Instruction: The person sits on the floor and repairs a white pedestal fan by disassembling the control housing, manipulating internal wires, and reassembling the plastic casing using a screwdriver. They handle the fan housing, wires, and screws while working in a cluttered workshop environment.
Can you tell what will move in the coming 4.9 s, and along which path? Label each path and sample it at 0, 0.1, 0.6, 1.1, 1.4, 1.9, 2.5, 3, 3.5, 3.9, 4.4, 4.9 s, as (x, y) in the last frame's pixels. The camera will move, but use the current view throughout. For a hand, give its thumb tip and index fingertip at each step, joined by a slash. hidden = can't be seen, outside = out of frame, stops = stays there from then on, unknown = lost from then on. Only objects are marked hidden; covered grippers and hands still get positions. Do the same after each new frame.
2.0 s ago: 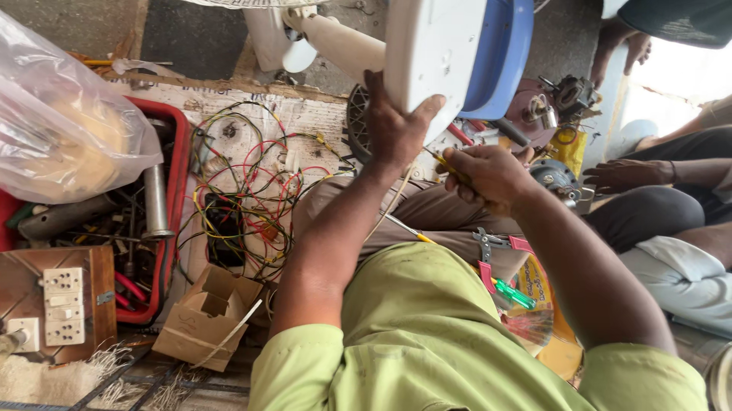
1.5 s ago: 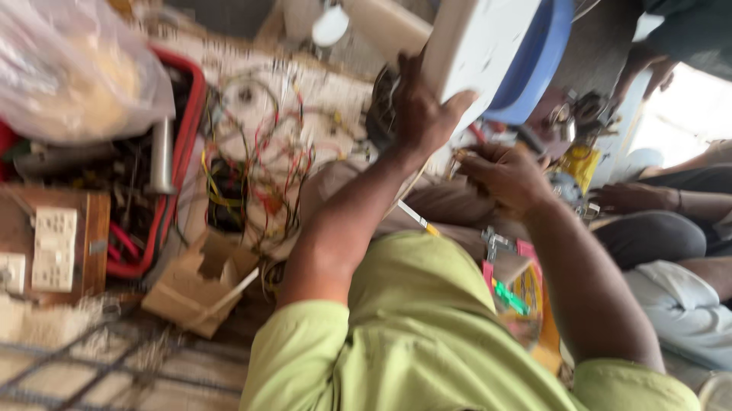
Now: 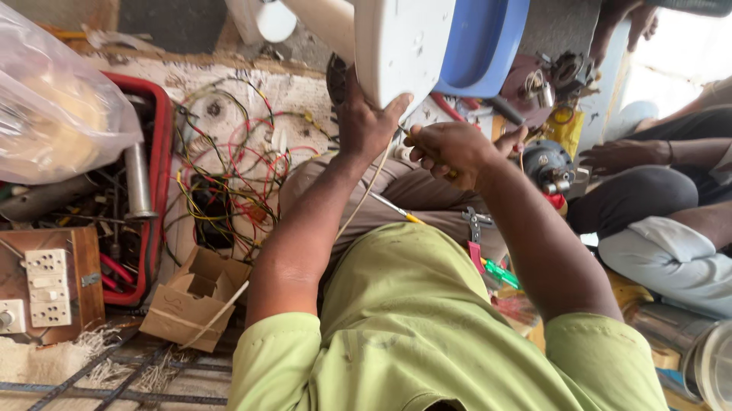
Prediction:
white pedestal fan: (392, 46) (394, 44) (396, 42) (376, 49) (387, 54) (386, 46) (381, 68) (385, 83) (397, 85) (381, 78) (390, 75) (397, 79)
yellow-handled screwdriver: (421, 146) (421, 144) (411, 147) (401, 131) (401, 129) (406, 132) (400, 142) (408, 147) (414, 153) (430, 147) (431, 126) (409, 130)
left hand: (410, 95)/(373, 58) (408, 98)/(368, 57) (407, 106)/(364, 60) (398, 92)/(359, 53) (401, 97)/(363, 53) (402, 101)/(366, 61) (398, 105)/(361, 68) (401, 106)/(358, 61) (405, 109)/(374, 75) (394, 94)/(373, 64) (398, 88)/(381, 59) (407, 100)/(386, 69)
right hand: (413, 135)/(411, 140) (414, 144)/(415, 128) (418, 145)/(414, 143) (411, 125)/(401, 127) (404, 140)/(405, 135) (408, 140)/(410, 128) (403, 146)/(404, 130) (401, 152)/(399, 133) (413, 137)/(402, 136) (427, 157)/(424, 140) (435, 130)/(428, 119) (420, 140)/(409, 135)

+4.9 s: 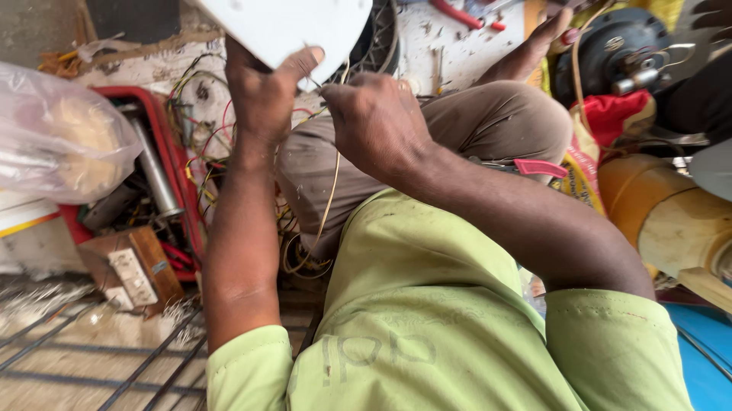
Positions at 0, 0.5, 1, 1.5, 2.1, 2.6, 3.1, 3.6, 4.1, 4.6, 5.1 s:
white pedestal fan: (292, 25) (292, 35) (287, 27) outside outside outside (287, 1) outside outside outside outside
yellow-handled screwdriver: (325, 90) (339, 101) (340, 97) (330, 102) (334, 102) (337, 96) (338, 105) (339, 103) (416, 21) (336, 8) (308, 30)
left hand: (315, 50)/(274, 15) (308, 58)/(256, 22) (307, 66)/(258, 25) (311, 65)/(255, 16) (315, 67)/(252, 10) (316, 66)/(242, 4) (316, 67)/(244, 6) (318, 66)/(242, 1) (329, 76)/(234, 3) (341, 96)/(213, 18) (339, 92)/outside
right hand: (341, 100)/(329, 97) (334, 84)/(336, 88) (338, 90)/(338, 98) (334, 94)/(342, 84) (334, 97)/(340, 87) (336, 106)/(343, 85) (331, 118)/(335, 97) (332, 118)/(335, 94) (359, 43)/outside (285, 72)/outside (269, 71)/outside

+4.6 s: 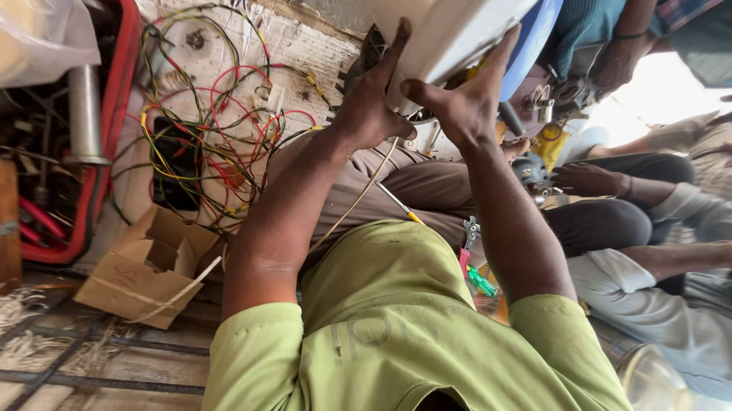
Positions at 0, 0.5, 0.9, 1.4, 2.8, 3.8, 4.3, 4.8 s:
white pedestal fan: (440, 40) (433, 37) (427, 56) (422, 66) (418, 72) (410, 69) (430, 41) (425, 80)
yellow-handled screwdriver: (471, 73) (462, 77) (467, 72) (472, 71) (466, 76) (462, 68) (454, 84) (422, 136)
left hand: (412, 129)/(402, 21) (414, 126)/(395, 13) (412, 128)/(392, 26) (412, 129)/(404, 54) (411, 126)/(404, 65) (431, 110)/(407, 55) (440, 81)/(411, 2) (426, 71)/(409, 65)
right hand: (409, 91)/(520, 24) (418, 86)/(484, 11) (412, 89)/(499, 22) (422, 91)/(495, 29) (422, 90)/(482, 40) (419, 80)/(461, 50) (392, 86)/(494, 38) (427, 151)/(426, 134)

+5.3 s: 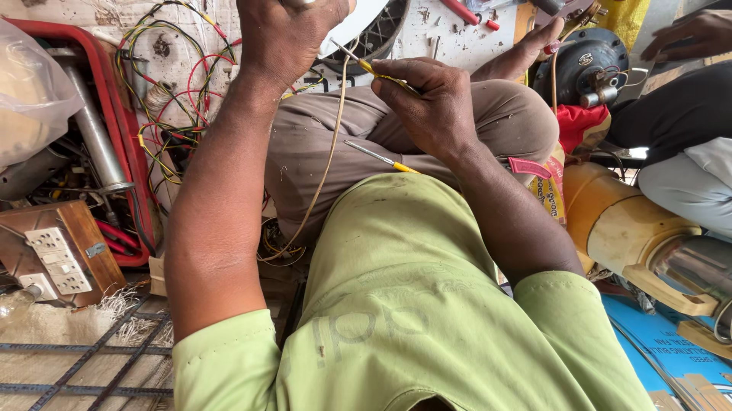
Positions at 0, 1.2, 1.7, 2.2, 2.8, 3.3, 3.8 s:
white pedestal fan: (349, 17) outside outside outside outside outside outside
yellow-handled screwdriver: (372, 70) (374, 63) (380, 61) (396, 79) (386, 62) (383, 71) (380, 66)
left hand: (344, 0)/(323, 3) (361, 7)/outside (375, 5)/outside (374, 8)/outside (368, 8)/outside (364, 7)/outside (362, 2)/outside
right hand: (377, 85)/(378, 64) (378, 71)/(385, 95) (378, 69)/(378, 76) (370, 79)/(377, 58) (386, 59)/(390, 83) (372, 51)/(366, 77) (370, 43)/(359, 80)

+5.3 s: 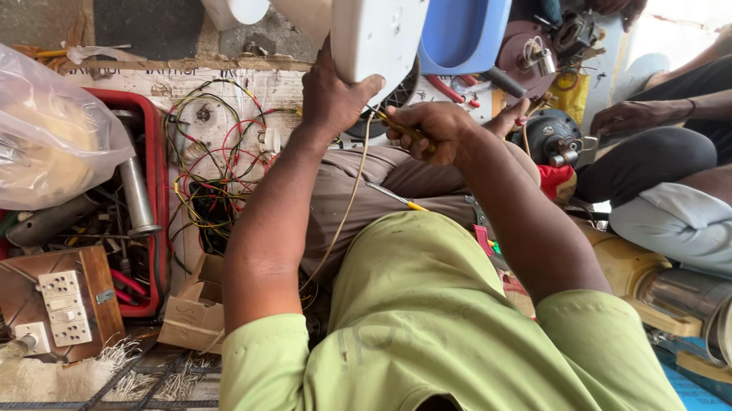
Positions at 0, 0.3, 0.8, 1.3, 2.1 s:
yellow-handled screwdriver: (398, 127) (387, 116) (398, 118) (389, 113) (490, 37)
left hand: (381, 81)/(347, 27) (380, 82)/(345, 28) (379, 77)/(344, 15) (375, 74)/(340, 12) (376, 79)/(344, 22)
right hand: (387, 108)/(387, 124) (390, 127)/(390, 115) (381, 121)/(382, 108) (382, 125)/(384, 106) (473, 34)/(477, 32)

